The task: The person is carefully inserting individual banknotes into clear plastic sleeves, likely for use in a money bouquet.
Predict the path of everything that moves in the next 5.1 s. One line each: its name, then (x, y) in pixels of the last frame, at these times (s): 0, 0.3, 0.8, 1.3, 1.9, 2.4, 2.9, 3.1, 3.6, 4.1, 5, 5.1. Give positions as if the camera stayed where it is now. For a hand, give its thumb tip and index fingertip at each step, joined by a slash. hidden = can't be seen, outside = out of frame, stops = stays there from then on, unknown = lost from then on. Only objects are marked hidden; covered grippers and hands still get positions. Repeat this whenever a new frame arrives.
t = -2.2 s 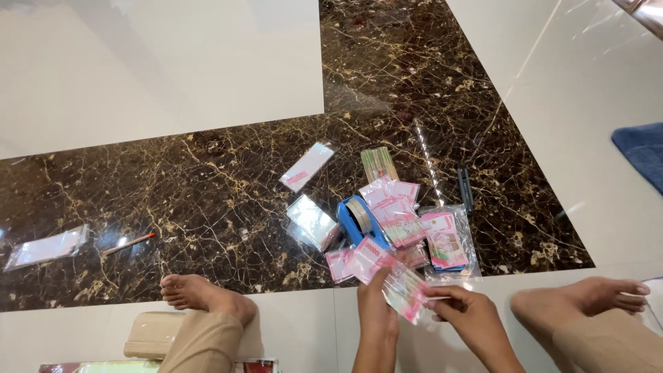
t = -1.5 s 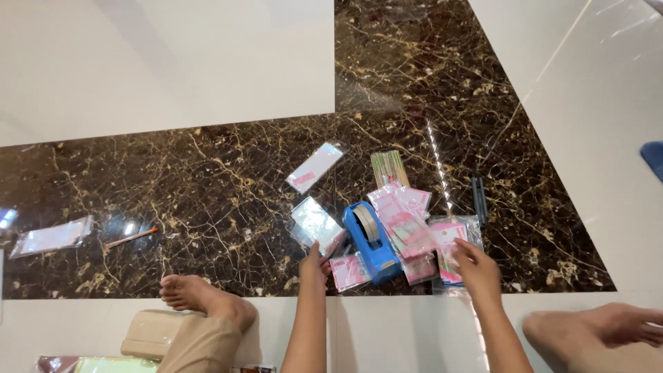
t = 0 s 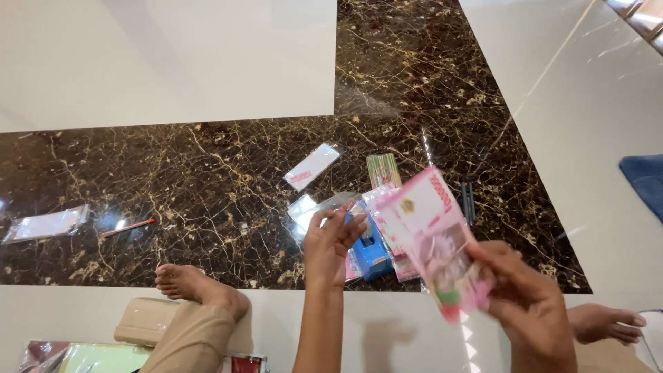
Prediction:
pink banknote: (437, 243) (400, 264) (456, 234) (436, 248) (414, 247) (413, 243) (409, 242) (409, 242) (400, 243) (402, 245) (408, 243) (408, 246)
clear plastic sleeve: (334, 211) (338, 217) (336, 218) (339, 213) (340, 216) (338, 220) (335, 222) (336, 223) (344, 223) (353, 225) (368, 221) (364, 222)
left hand: (341, 210)/(334, 217) (362, 220)/(354, 215) (346, 215)/(346, 212) (343, 216)/(349, 209) (343, 217)/(351, 210) (343, 219)/(349, 213) (344, 222)/(348, 217) (344, 221)/(345, 219) (351, 221)/(351, 220) (362, 224)/(361, 225) (378, 225)/(377, 223) (369, 225)/(362, 213)
right hand: (476, 305)/(474, 248) (430, 302)/(415, 260) (469, 261)/(481, 238) (448, 267)/(454, 242) (465, 287)/(437, 249) (452, 283)/(434, 247) (449, 288)/(432, 248) (449, 288)/(433, 247) (437, 286)/(423, 249) (448, 282)/(419, 254) (461, 279)/(431, 249) (453, 273)/(428, 251)

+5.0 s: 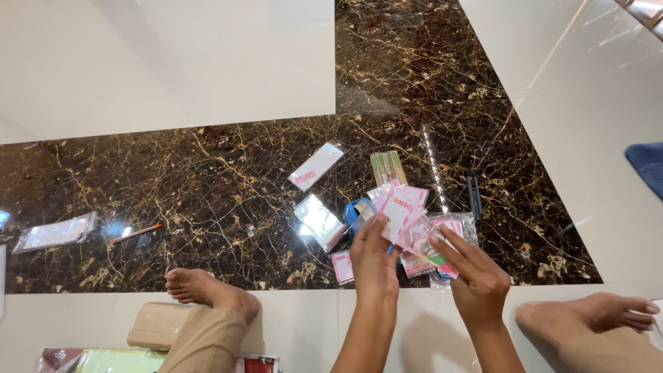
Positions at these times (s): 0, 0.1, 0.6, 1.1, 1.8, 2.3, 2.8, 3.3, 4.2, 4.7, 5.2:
pink banknote: (414, 234) (413, 237) (413, 234) (406, 234) (410, 237) (408, 232) (410, 233) (410, 231) (399, 238) (415, 247) (409, 249)
clear plastic sleeve: (373, 214) (369, 215) (361, 212) (347, 209) (342, 208) (356, 211) (361, 209) (368, 211) (363, 216) (386, 232) (393, 238)
left hand: (383, 218)/(382, 216) (374, 218)/(366, 207) (385, 219)/(368, 206) (381, 220)/(357, 203) (378, 223)/(362, 203) (383, 224)/(363, 206) (399, 229)/(378, 210) (407, 230)/(389, 213) (374, 218)/(347, 198) (386, 224)/(371, 204) (387, 226)/(379, 211)
right hand: (467, 268)/(437, 238) (459, 262)/(434, 241) (454, 260)/(427, 237) (430, 253)/(432, 243) (431, 253)/(433, 245) (432, 252)/(436, 246) (428, 251)/(433, 245) (431, 249)/(438, 244) (427, 253)/(426, 242) (427, 258)/(424, 239) (428, 260)/(434, 258)

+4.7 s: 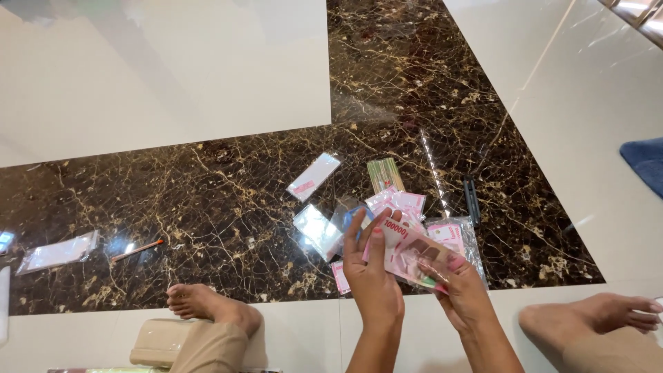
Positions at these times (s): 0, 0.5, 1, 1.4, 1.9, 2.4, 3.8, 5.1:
pink banknote: (411, 253) (406, 255) (402, 252) (399, 248) (399, 246) (386, 240) (397, 221) (397, 221)
clear plastic sleeve: (381, 238) (388, 244) (397, 250) (399, 248) (401, 247) (393, 243) (397, 221) (397, 221)
pink banknote: hidden hidden hidden hidden hidden hidden (444, 246) (442, 221)
clear plastic sleeve: hidden hidden hidden hidden hidden hidden (315, 229) (303, 247)
left hand: (377, 231)/(362, 212) (378, 233)/(371, 218) (389, 233)/(388, 217) (397, 235)/(397, 218) (406, 239)/(410, 223) (390, 230)/(387, 219) (323, 255)/(316, 243) (293, 253)/(279, 255)
right hand: (422, 263)/(419, 244) (423, 265)/(430, 263) (426, 259)/(445, 263) (431, 265)/(434, 250) (430, 255)/(439, 252) (433, 271)/(427, 239) (446, 243)/(455, 244) (464, 244)/(467, 232)

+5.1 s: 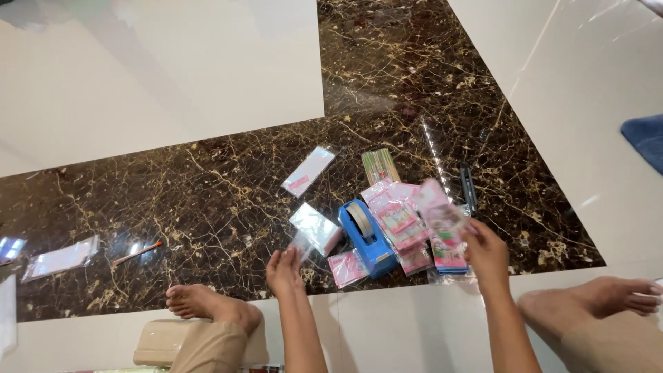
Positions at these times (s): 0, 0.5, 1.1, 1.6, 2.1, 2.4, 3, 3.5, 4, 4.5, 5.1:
pink banknote: (440, 212) (380, 256) (398, 272) (409, 231) (411, 221) (406, 222) (394, 224) (386, 223) (389, 223) (400, 231) (392, 235)
clear plastic sleeve: (301, 245) (328, 216) (353, 231) (342, 217) (351, 211) (351, 208) (334, 213) (337, 207) (333, 194) (331, 209) (332, 207)
left hand: (291, 251)/(277, 253) (333, 227)/(327, 218) (346, 221)/(337, 219) (346, 219)/(340, 227) (356, 220)/(351, 221) (357, 220)/(351, 219) (351, 220)/(335, 213) (359, 223)/(342, 214) (369, 224)/(355, 217) (367, 224)/(341, 208) (359, 219)/(332, 200)
right hand: (463, 235)/(466, 222) (394, 252)/(406, 210) (415, 272)/(405, 266) (431, 230)/(433, 224) (434, 226)/(439, 221) (422, 231)/(425, 221) (412, 241)/(416, 225) (405, 242)/(410, 226) (404, 241)/(409, 226) (405, 242)/(411, 233) (403, 243)/(408, 217)

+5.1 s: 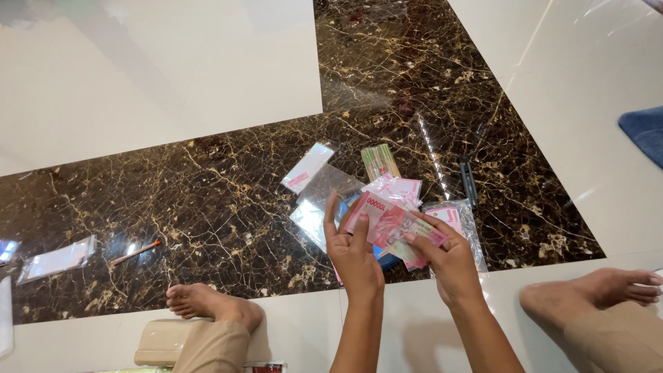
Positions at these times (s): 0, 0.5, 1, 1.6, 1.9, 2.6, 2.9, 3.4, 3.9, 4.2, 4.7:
pink banknote: (396, 229) (388, 231) (388, 228) (383, 224) (384, 220) (386, 220) (318, 214) (381, 213) (393, 210) stops
clear plastic sleeve: (335, 201) (335, 205) (354, 204) (364, 210) (376, 215) (386, 220) (318, 214) (381, 213) (393, 210) stops
left hand: (362, 214)/(334, 195) (358, 214)/(330, 194) (369, 215)/(346, 197) (375, 218)/(354, 200) (380, 218)/(358, 200) (391, 222)/(369, 203) (326, 219)/(305, 212) (382, 230)/(362, 212) (328, 244)/(317, 231) (322, 248)/(321, 235) (322, 248)/(322, 240)
right hand: (407, 236)/(412, 211) (408, 241)/(412, 214) (413, 242)/(421, 206) (415, 245)/(426, 202) (416, 246)/(430, 197) (417, 245)/(429, 209) (455, 222)/(461, 195) (413, 234)/(424, 210) (427, 216)/(431, 203) (457, 246)/(469, 237) (462, 252)/(470, 248)

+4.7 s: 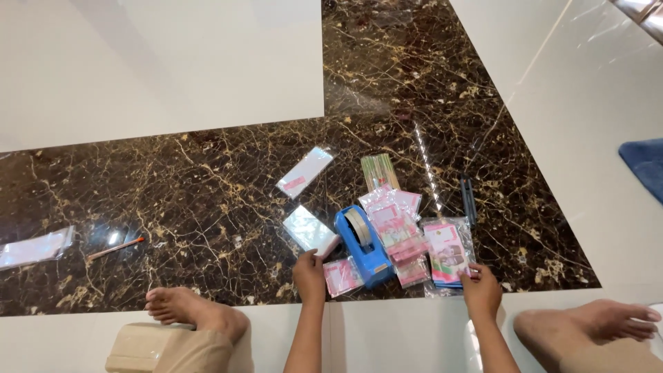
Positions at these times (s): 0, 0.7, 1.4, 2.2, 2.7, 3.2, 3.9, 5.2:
pink banknote: (446, 251) (449, 251) outside outside outside outside (490, 365) (475, 368)
clear plastic sleeve: (311, 232) (312, 234) (351, 275) (369, 268) (366, 261) (394, 264) (384, 267) (406, 276)
left hand: (316, 258)/(318, 250) (318, 244)/(318, 242) (369, 287)/(352, 272) (387, 284)/(377, 272) (415, 293)/(394, 269) (433, 300)/(412, 273) (416, 297)/(399, 271) (438, 309)/(409, 267)
right hand: (460, 272)/(467, 267) (452, 249)/(469, 229) (509, 339)/(508, 320) (462, 348)/(469, 329) (478, 347)/(490, 318) (476, 343)/(490, 317) (460, 338)/(465, 319) (469, 339)/(473, 316)

